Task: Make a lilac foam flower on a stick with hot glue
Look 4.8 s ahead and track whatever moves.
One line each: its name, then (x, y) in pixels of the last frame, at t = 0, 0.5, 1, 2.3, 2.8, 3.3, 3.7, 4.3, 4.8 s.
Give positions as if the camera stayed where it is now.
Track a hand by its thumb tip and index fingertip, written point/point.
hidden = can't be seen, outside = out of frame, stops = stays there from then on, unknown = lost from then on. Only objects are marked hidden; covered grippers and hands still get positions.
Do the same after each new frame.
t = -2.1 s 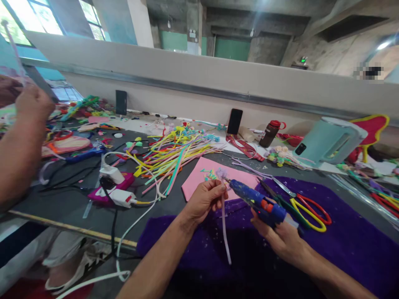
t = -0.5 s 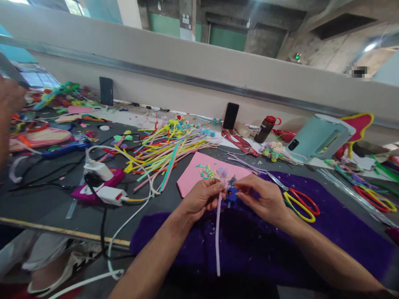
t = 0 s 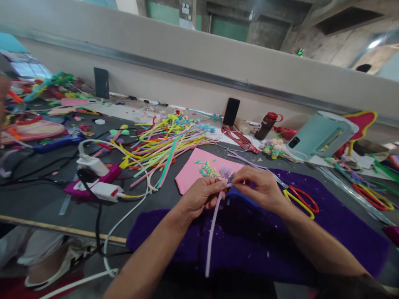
lilac foam flower on a stick: (216, 211) (205, 210) (205, 213) (205, 218) (205, 218) (218, 198) (220, 191) (225, 194) (224, 196)
left hand: (227, 184)/(224, 194) (230, 191)/(229, 199) (230, 194)/(228, 202) (230, 195)/(229, 203) (229, 196)/(228, 202) (224, 178)/(226, 183) (219, 175)/(221, 179) (220, 191)/(212, 156) (218, 186)/(213, 159)
right hand: (238, 185)/(233, 186) (238, 176)/(236, 177) (237, 182)/(236, 184) (235, 183)/(237, 187) (233, 183)/(235, 187) (249, 162)/(245, 165) (219, 182)/(217, 187) (224, 188)/(221, 195) (222, 192)/(219, 198)

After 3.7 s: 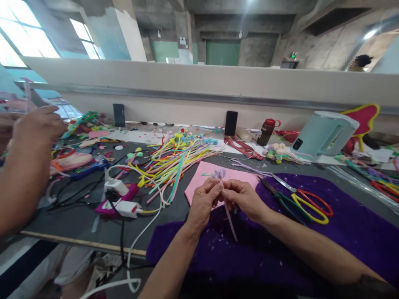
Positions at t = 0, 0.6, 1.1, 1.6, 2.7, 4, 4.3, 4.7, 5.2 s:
lilac foam flower on a stick: (224, 199) (229, 202) (228, 204) (228, 203) (228, 209) (222, 204) (220, 206) (224, 207) (225, 213)
left hand: (222, 185)/(225, 188) (223, 199)/(215, 168) (222, 195)/(216, 171) (222, 194)/(216, 171) (223, 189)/(224, 190) (219, 184)/(218, 186) (218, 186)/(217, 188) stops
right hand: (222, 191)/(222, 196) (227, 197)/(226, 203) (226, 200)/(225, 206) (226, 201)/(223, 206) (224, 196)/(221, 204) (229, 187)/(230, 197) (216, 202)/(219, 207) (220, 198)/(222, 205) (219, 200)/(217, 207)

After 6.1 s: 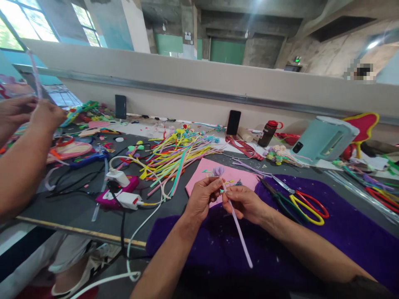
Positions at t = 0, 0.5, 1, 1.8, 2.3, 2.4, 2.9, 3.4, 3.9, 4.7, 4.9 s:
lilac foam flower on a stick: (232, 209) (228, 208) (225, 204) (213, 191) stops
left hand: (223, 181)/(222, 183) (223, 180)/(222, 185) (221, 179)/(221, 184) (211, 174)/(212, 175) (214, 175)/(214, 176) stops
right hand: (226, 193)/(223, 202) (224, 193)/(218, 201) (222, 197)/(219, 203) (247, 170)/(243, 175) (224, 182)/(221, 181) (222, 181)/(217, 179) (224, 182)/(220, 183) (229, 176)/(228, 178) (239, 173)/(236, 174) (235, 170)/(232, 172) (241, 171)/(239, 173)

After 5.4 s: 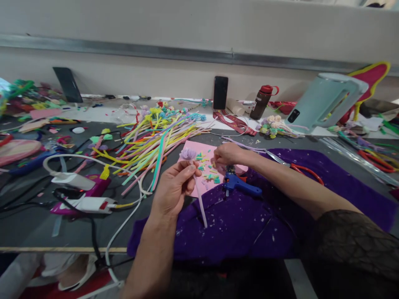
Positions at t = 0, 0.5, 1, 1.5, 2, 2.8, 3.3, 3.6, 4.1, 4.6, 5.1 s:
lilac foam flower on a stick: (196, 184) (192, 196) (197, 195) (203, 196) (205, 196) (206, 199) (206, 197) (205, 197) (204, 197) (201, 193) (200, 195)
blue hot glue gun: (239, 184) (239, 184) (239, 184) hidden hidden hidden hidden hidden hidden (236, 182) (246, 168)
left hand: (196, 167)/(195, 167) (192, 167)/(197, 168) (197, 167)/(201, 168) (202, 168)/(206, 170) (206, 169)/(208, 177) (207, 170)/(207, 182) (207, 172)/(206, 180) (207, 174)/(205, 180) (207, 172)/(204, 179) (202, 168)/(201, 176) (200, 168)/(198, 176)
right hand: (218, 161)/(218, 160) (214, 164)/(207, 158) (215, 162)/(211, 160) (212, 167)/(213, 169) (209, 166)/(213, 171) (208, 173)/(209, 174) (211, 171)/(211, 176) (213, 171)/(213, 177) (211, 170)/(214, 173) (243, 191)/(243, 178) (248, 182)/(243, 175)

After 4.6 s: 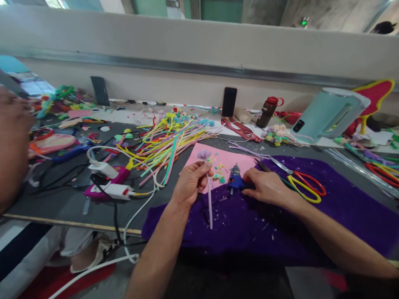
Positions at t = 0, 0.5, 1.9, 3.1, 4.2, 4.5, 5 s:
lilac foam flower on a stick: (209, 186) (208, 189) (211, 192) (211, 192) (203, 197) (204, 201) (206, 199)
blue hot glue gun: (240, 183) (250, 170) (243, 175) (242, 176) (235, 178) (242, 183) (242, 183)
left hand: (211, 165)/(209, 172) (209, 165)/(207, 172) (214, 167)/(212, 176) (213, 167)/(212, 176) (211, 171)/(211, 174) (218, 173)/(217, 180) (219, 173)/(219, 182)
right hand: (246, 190)/(246, 179) (251, 181)/(246, 176) (240, 187)/(244, 203) (240, 188)/(237, 194) (241, 185)/(241, 178) (233, 181)/(230, 175) (226, 177)/(223, 177)

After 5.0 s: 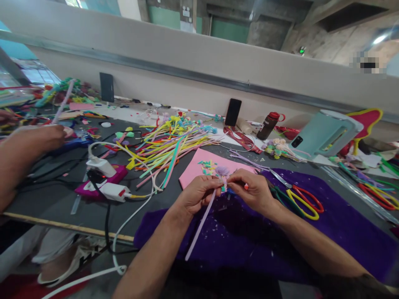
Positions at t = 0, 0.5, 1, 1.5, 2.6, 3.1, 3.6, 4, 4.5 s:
lilac foam flower on a stick: (209, 207) (201, 213) (200, 214) (200, 214) (201, 215) (200, 212) (208, 197) (222, 195) (227, 197)
left hand: (224, 181)/(223, 190) (229, 194)/(227, 200) (230, 197)/(226, 202) (230, 198)/(227, 203) (231, 195)/(226, 203) (229, 190)/(227, 198) (221, 173)/(223, 179) (224, 174)/(226, 177) (224, 177)/(223, 175)
right hand: (232, 185)/(228, 184) (239, 181)/(235, 182) (239, 186)/(235, 189) (238, 187)/(235, 188) (240, 188)/(235, 190) (240, 187)/(233, 187) (227, 189)/(225, 194) (223, 182)/(221, 189) (225, 182)/(225, 188)

